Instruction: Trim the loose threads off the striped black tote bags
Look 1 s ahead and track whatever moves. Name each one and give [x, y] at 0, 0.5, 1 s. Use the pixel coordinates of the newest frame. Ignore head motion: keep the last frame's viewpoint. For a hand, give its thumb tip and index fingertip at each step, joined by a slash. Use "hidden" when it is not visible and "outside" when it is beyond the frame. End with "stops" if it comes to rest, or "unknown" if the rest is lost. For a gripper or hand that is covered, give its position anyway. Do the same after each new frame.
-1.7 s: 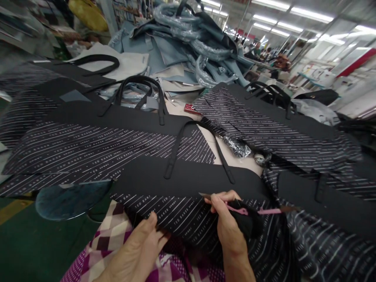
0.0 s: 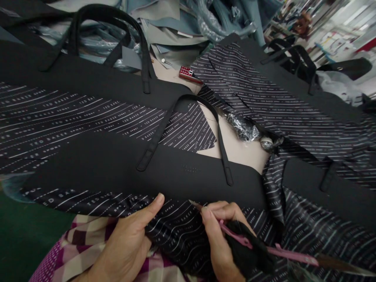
pink thread snips with black cloth: [247, 245] [241, 244] [234, 242]
right hand: [208, 207]/[211, 227] [203, 206]/[204, 223] [201, 204]/[203, 222]

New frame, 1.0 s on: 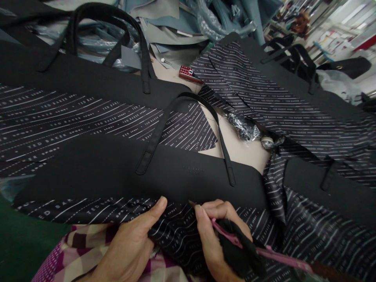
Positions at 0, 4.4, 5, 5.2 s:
pink thread snips with black cloth: [238, 244] [248, 231] [242, 237] [237, 241]
striped black tote bag panel: [170, 201] [291, 100] stops
striped black tote bag panel: [88, 102] [171, 191] [168, 198] [168, 199]
left hand: [170, 200]/[169, 190] [126, 228]/[139, 221] [154, 203]/[158, 200] [163, 198]/[163, 194]
right hand: [204, 205]/[206, 224] [207, 201]/[210, 215] [201, 204]/[201, 222] [198, 204]/[200, 225]

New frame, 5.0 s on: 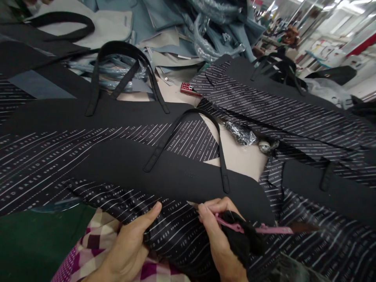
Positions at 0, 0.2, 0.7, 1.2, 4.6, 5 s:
pink thread snips with black cloth: [241, 231] [236, 233] [233, 235] [243, 236] [254, 224] [246, 222]
striped black tote bag panel: [173, 202] [174, 204] [173, 207] [173, 207] [281, 115] [281, 115]
striped black tote bag panel: [100, 135] [100, 135] [100, 135] [100, 135] [100, 135] [134, 165]
left hand: [161, 205]/[164, 202] [169, 200]/[169, 197] [169, 201]/[173, 200] [169, 201]/[172, 197] [149, 221]/[141, 234] unknown
right hand: [204, 203]/[205, 220] [201, 202]/[203, 222] [199, 204]/[201, 221] [205, 206]/[208, 224] [215, 198]/[216, 216] [210, 196]/[213, 215]

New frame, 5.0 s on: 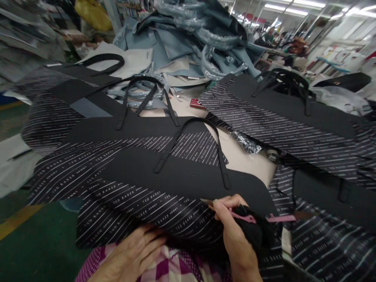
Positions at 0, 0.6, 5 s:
pink thread snips with black cloth: [251, 222] [240, 217] hidden
striped black tote bag panel: [153, 168] [181, 200] [284, 124]
striped black tote bag panel: [129, 145] [129, 145] [156, 160]
right hand: [217, 197]/[221, 215] [207, 196]/[210, 212] unknown

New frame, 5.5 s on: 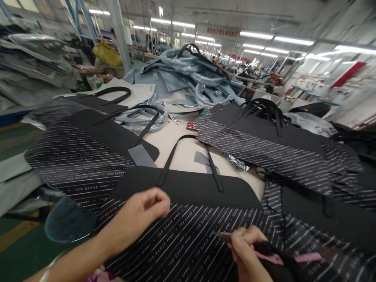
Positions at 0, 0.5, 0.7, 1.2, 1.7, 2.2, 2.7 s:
pink thread snips with black cloth: hidden [235, 221] [232, 221] [234, 221] [231, 220] [232, 219] [226, 224]
left hand: [169, 204]/[167, 209] [152, 234]/[154, 219] [171, 208]/[167, 199] [176, 219]/[165, 207] [180, 201]/[170, 193] [181, 208]/[172, 193] [176, 215]/[169, 201]

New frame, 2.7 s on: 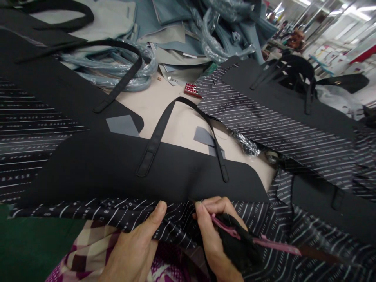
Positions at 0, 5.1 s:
pink thread snips with black cloth: [237, 237] [252, 244]
striped black tote bag panel: [170, 202] [297, 122]
right hand: [201, 200]/[203, 218] [209, 211]/[211, 228]

